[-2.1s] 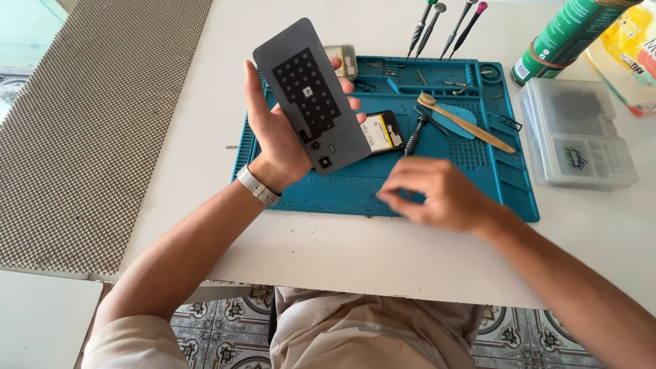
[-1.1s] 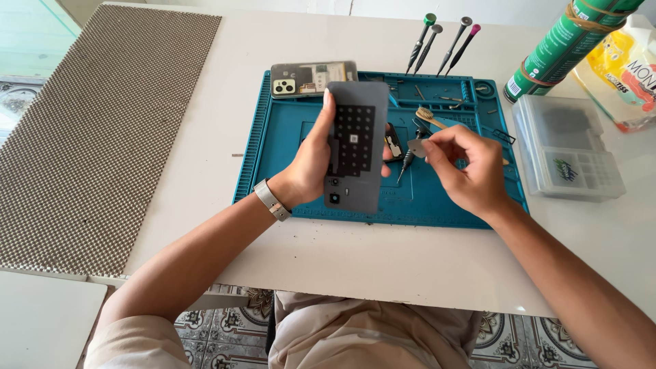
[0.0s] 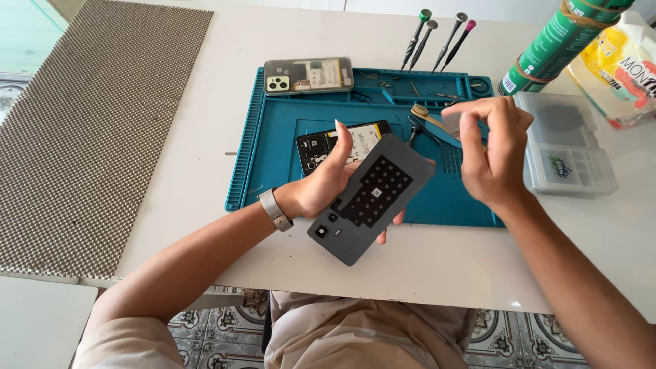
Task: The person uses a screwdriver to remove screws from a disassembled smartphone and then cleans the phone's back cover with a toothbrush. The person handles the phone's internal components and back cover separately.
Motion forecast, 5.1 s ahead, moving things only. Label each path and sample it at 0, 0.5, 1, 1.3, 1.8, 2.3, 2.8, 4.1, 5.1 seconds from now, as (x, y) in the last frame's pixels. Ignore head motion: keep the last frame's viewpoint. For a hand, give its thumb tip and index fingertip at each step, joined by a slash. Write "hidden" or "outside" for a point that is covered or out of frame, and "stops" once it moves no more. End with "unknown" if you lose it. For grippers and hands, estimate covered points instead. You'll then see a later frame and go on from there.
black phone back cover: (371, 199) (364, 201) (361, 186) (371, 185) (365, 186) (362, 192) (361, 204) (369, 183) (363, 166)
bamboo toothbrush: (439, 123) (455, 130) (439, 105) (383, 183) (406, 140) (455, 96) (397, 235) (391, 139) (425, 120)
left hand: (338, 122)/(416, 178) (322, 114)/(416, 180) (327, 111)/(411, 159) (330, 117)/(407, 153) (318, 122)/(411, 134) (319, 123)/(405, 177) (327, 128)/(385, 209) (371, 137)/(376, 143) (354, 122)/(362, 135)
right hand: (461, 114)/(461, 121) (459, 141)/(464, 131) (453, 120)/(463, 123) (392, 181)/(408, 183) (409, 146)/(432, 153) (461, 105)/(469, 129) (381, 209)/(414, 212) (410, 138)/(421, 146) (437, 118)/(452, 134)

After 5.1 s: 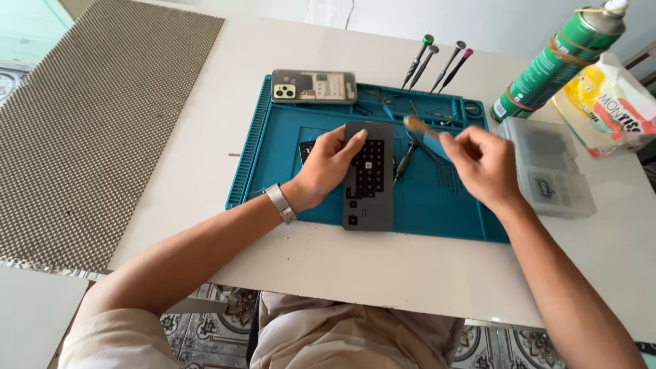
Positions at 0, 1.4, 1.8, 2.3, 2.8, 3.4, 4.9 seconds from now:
black phone back cover: (368, 176) (367, 143) (370, 153) (362, 166) (356, 166) stops
bamboo toothbrush: (439, 136) (415, 155) (434, 139) (414, 151) (410, 170) (381, 213) (370, 208)
opened smartphone with exposed battery: (309, 151) (310, 124) (328, 129) stops
left hand: (364, 133)/(369, 146) (370, 132)/(373, 124) (378, 158)/(391, 130) (367, 129)/(382, 139) (359, 123)/(377, 144) (350, 117)/(390, 140) (353, 116)/(391, 145)
right hand: (442, 137)/(454, 153) (419, 160)/(428, 166) (438, 144)/(444, 156) (418, 161)/(425, 175) (413, 176)/(424, 184) (381, 221)/(404, 225) (368, 216)/(384, 212)

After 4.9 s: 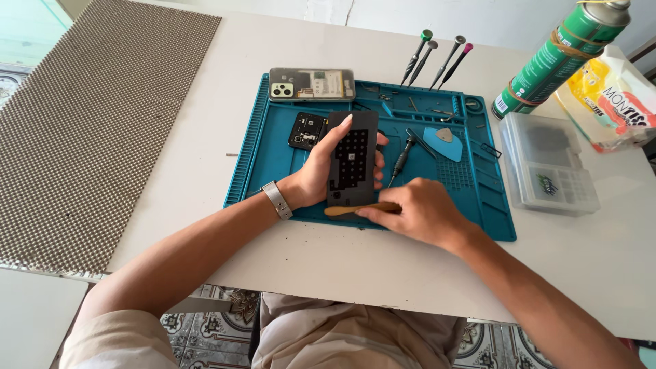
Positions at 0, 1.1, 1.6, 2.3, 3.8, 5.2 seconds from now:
black phone back cover: (352, 163) (360, 131) (391, 223) (381, 211) (306, 189) (371, 175)
bamboo toothbrush: (367, 208) (426, 153) (425, 150) (425, 164) (415, 171) (394, 202)
left hand: (347, 117)/(386, 144) (336, 112)/(376, 109) (399, 195)/(395, 193) (393, 178)/(378, 179) (335, 133)/(350, 167) (338, 122)/(352, 143)
right hand: (364, 216)/(381, 212) (408, 166)/(419, 183) (410, 170)/(410, 188) (413, 174)/(413, 187) (413, 178)/(404, 188) (383, 238)/(384, 201)

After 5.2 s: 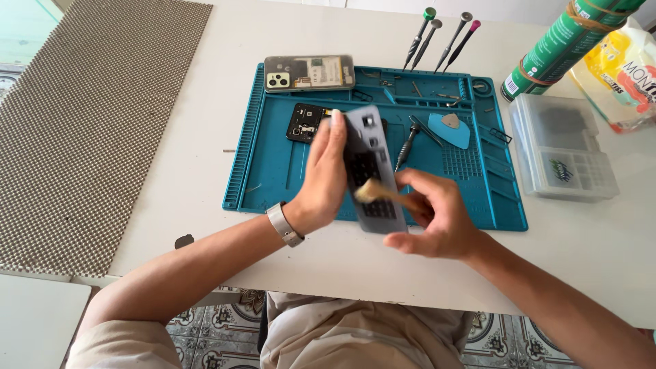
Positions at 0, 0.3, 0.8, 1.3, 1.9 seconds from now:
black phone back cover: (373, 169) (381, 142) (400, 145) (463, 124) (459, 144)
bamboo toothbrush: (398, 198) (431, 151) (422, 183) (419, 214) (420, 250)
left hand: (336, 115)/(352, 136) (354, 119)/(352, 116) (385, 146)/(384, 123) (369, 128)/(392, 144) (366, 131)/(386, 146)
right hand: (387, 236)/(387, 196) (415, 161)/(412, 157) (421, 169)/(421, 159) (446, 166)/(431, 160) (419, 199)/(415, 196)

